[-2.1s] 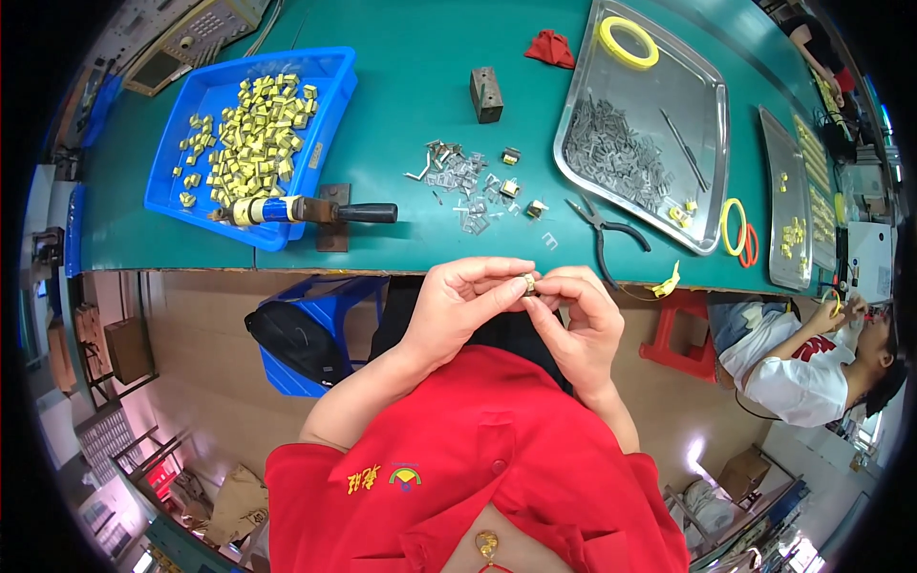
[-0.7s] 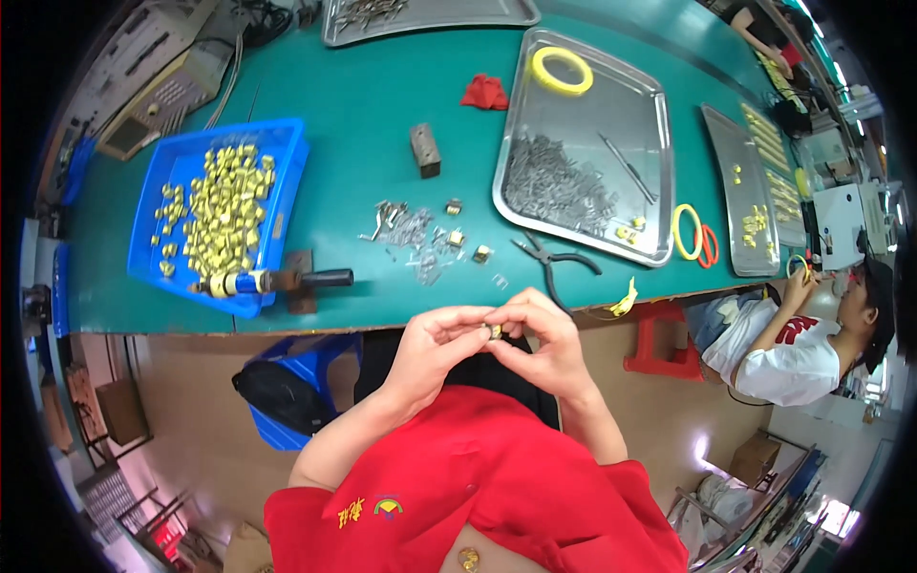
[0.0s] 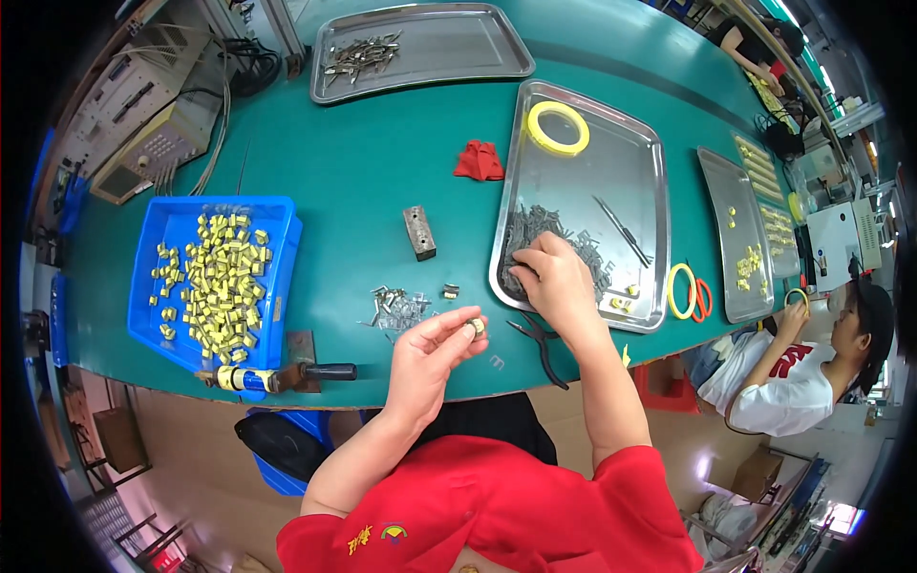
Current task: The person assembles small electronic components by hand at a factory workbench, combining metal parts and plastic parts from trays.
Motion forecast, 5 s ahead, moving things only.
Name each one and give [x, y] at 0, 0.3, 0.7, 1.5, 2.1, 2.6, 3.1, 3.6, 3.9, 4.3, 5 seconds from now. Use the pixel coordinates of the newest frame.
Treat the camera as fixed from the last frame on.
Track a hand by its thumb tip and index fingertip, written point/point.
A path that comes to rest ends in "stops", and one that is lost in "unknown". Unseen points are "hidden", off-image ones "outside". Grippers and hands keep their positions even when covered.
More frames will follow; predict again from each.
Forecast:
small yellow-taped transformer: [477, 327] [486, 315] [491, 306] [503, 304] [510, 319] [512, 321] [507, 320] [516, 327] [514, 328] [515, 330] [515, 336]
thin gray E-shaped metal lamination: hidden hidden [537, 261] [526, 310] [522, 329] [520, 331] [527, 336] [526, 335] [524, 336] [522, 337] hidden
left hand: [466, 329]/[475, 310] [476, 322]/[485, 300] [486, 317]/[490, 290] [499, 319]/[498, 287] [506, 337]/[505, 300] [506, 338]/[508, 305] [501, 334]/[504, 306] [508, 345]/[510, 308] [508, 346]/[509, 309] [508, 346]/[511, 311] [504, 338]/[513, 317]
right hand: [517, 272]/[519, 255] [530, 264]/[530, 258] [534, 265]/[534, 259] [532, 318]/[535, 308] [529, 336]/[533, 329] [521, 340]/[530, 336] [533, 347]/[540, 342] [528, 345]/[537, 342] [526, 344]/[536, 341] [523, 346]/[532, 340] [515, 357]/[522, 347]

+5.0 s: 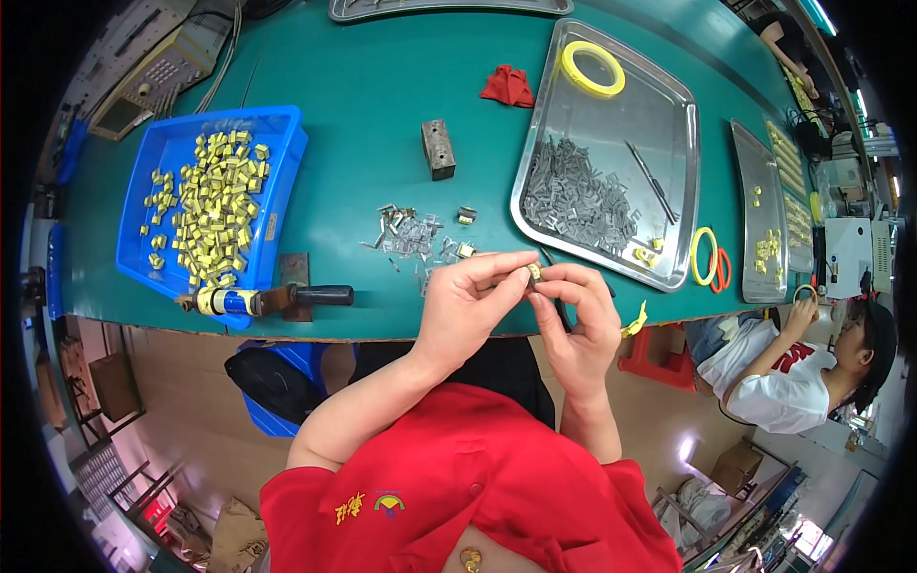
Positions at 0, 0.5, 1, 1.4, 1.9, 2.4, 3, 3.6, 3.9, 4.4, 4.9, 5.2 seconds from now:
small yellow-taped transformer: [533, 274] [534, 280] [542, 304] [542, 308] [542, 312] [540, 313] [530, 320] [530, 313] [533, 305] [529, 296] stops
left hand: [521, 274]/[533, 253] [522, 282]/[533, 254] [531, 313]/[542, 266] [529, 315]/[543, 278] [530, 317]/[543, 274] [531, 319]/[542, 275] [532, 333]/[543, 282] [532, 329]/[539, 282] [528, 325]/[536, 286] [523, 316]/[530, 281] stops
right hand: [531, 297]/[541, 286] [528, 304]/[547, 267] [523, 330]/[537, 286] [527, 329]/[536, 291] [531, 323]/[536, 294] [532, 324]/[538, 296] [539, 322]/[537, 310] [540, 310]/[534, 302] [551, 297]/[550, 288] [547, 309]/[557, 300] [533, 309]/[547, 302] [536, 310]/[546, 302]

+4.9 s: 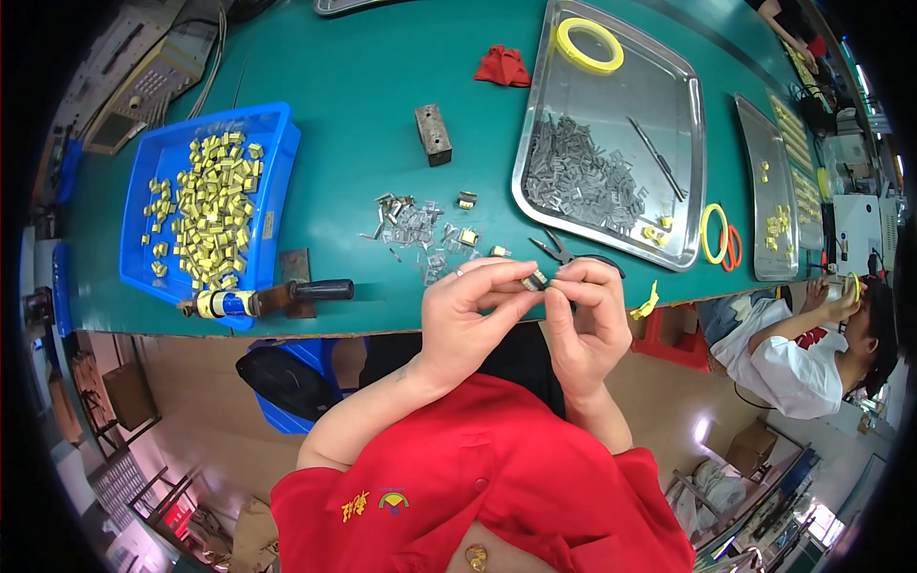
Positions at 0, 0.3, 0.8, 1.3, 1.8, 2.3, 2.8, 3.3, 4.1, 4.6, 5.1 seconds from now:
small yellow-taped transformer: [534, 281] [536, 281] [539, 282] [541, 287] [543, 318] [543, 316] [541, 317] [519, 280] [522, 240] [524, 249] [526, 253]
thin gray E-shaped metal lamination: hidden hidden hidden hidden hidden hidden hidden hidden [555, 194] [534, 260] [535, 263]
left hand: [525, 298]/[529, 266] [529, 298]/[531, 267] [527, 301]/[533, 266] [525, 289]/[533, 272] [529, 319]/[541, 274] [533, 318]/[543, 279] [531, 320]/[542, 282] [511, 279]/[523, 264] [509, 250]/[520, 227] [511, 264]/[518, 230] [517, 269]/[522, 234]
right hand: [540, 294]/[554, 286] [543, 295]/[554, 286] [541, 295]/[558, 292] [530, 306]/[551, 297] [531, 333]/[535, 299] [531, 333]/[537, 299] [530, 330]/[534, 301] [557, 201]/[563, 185] [560, 203]/[567, 202] [542, 270]/[552, 267] [543, 271]/[553, 269]

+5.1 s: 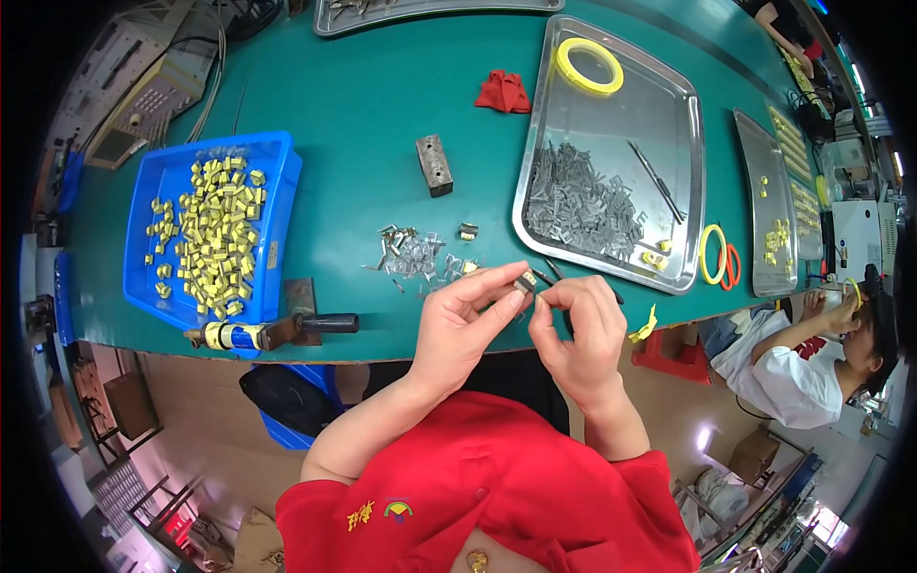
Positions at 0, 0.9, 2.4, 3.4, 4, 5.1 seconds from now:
small yellow-taped transformer: [527, 282] [532, 302] [509, 280] [515, 298] stops
thin gray E-shaped metal lamination: hidden hidden [557, 215] [523, 311] hidden [518, 310]
left hand: [518, 299]/[523, 263] [524, 306]/[529, 263] [506, 299]/[509, 264] [508, 318]/[516, 281] [509, 318]/[519, 281] [509, 310]/[518, 280]
right hand: [544, 299]/[554, 299] [528, 319]/[536, 291] [567, 220]/[570, 217] [532, 322]/[537, 319] unknown

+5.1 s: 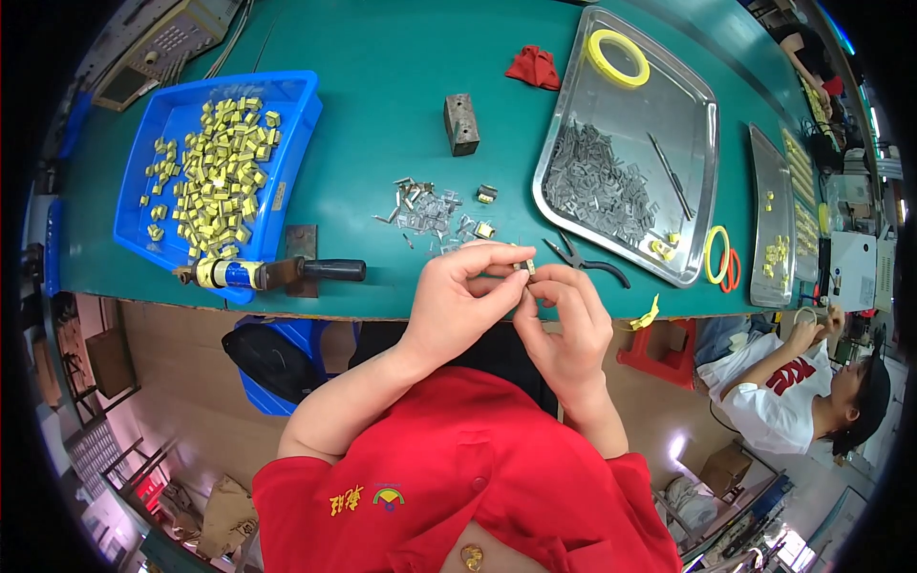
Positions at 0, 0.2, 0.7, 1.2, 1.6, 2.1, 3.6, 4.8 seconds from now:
small yellow-taped transformer: [527, 266] [528, 268] [525, 270] [525, 273] [525, 297] [533, 319] [526, 293] [531, 300]
left hand: [519, 279]/[531, 250] [521, 280]/[532, 252] [519, 284]/[528, 255] [517, 285]/[527, 259] [520, 301]/[527, 247] [523, 321]/[539, 268] [508, 286]/[522, 278] [513, 312]/[523, 275]
right hand: [529, 296]/[539, 290] [528, 291]/[538, 290] [527, 296]/[538, 293] [525, 293]/[537, 290] [523, 312]/[530, 284] [528, 329]/[528, 301] [522, 311]/[531, 284] [545, 293]/[531, 293]

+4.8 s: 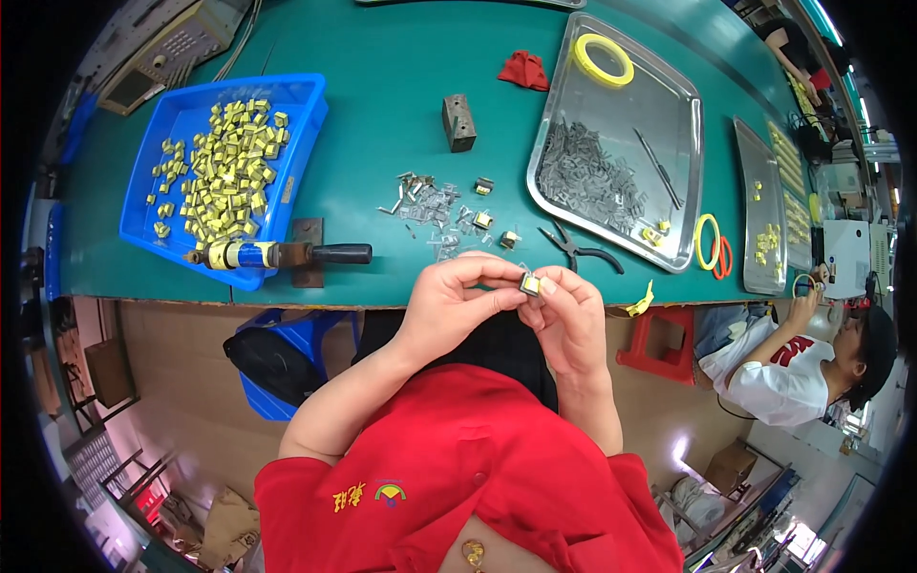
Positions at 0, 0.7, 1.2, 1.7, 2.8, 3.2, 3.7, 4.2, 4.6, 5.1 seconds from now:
small yellow-taped transformer: [530, 285] [510, 275] [502, 320] [512, 308] [510, 259] [531, 192] [533, 187] [536, 192] [540, 197] [541, 198]
thin gray E-shaped metal lamination: hidden hidden hidden hidden hidden hidden [558, 182] [551, 199] stops
left hand: [513, 298]/[521, 262] [500, 287]/[509, 270] [496, 331]/[502, 317] [501, 325]/[504, 284] [499, 271]/[501, 241] [519, 201]/[522, 181] [522, 194]/[527, 175] [525, 202]/[529, 180] [527, 207]/[531, 184] [529, 209]/[534, 185]
right hand: [543, 278]/[529, 279] [519, 294]/[518, 275] [507, 334]/[508, 316] [519, 312]/[512, 301] [545, 263]/[549, 251] [549, 187]/[556, 165] [563, 185]/[565, 179] [561, 204]/[566, 197] [554, 208]/[557, 201] [556, 209]/[561, 203]

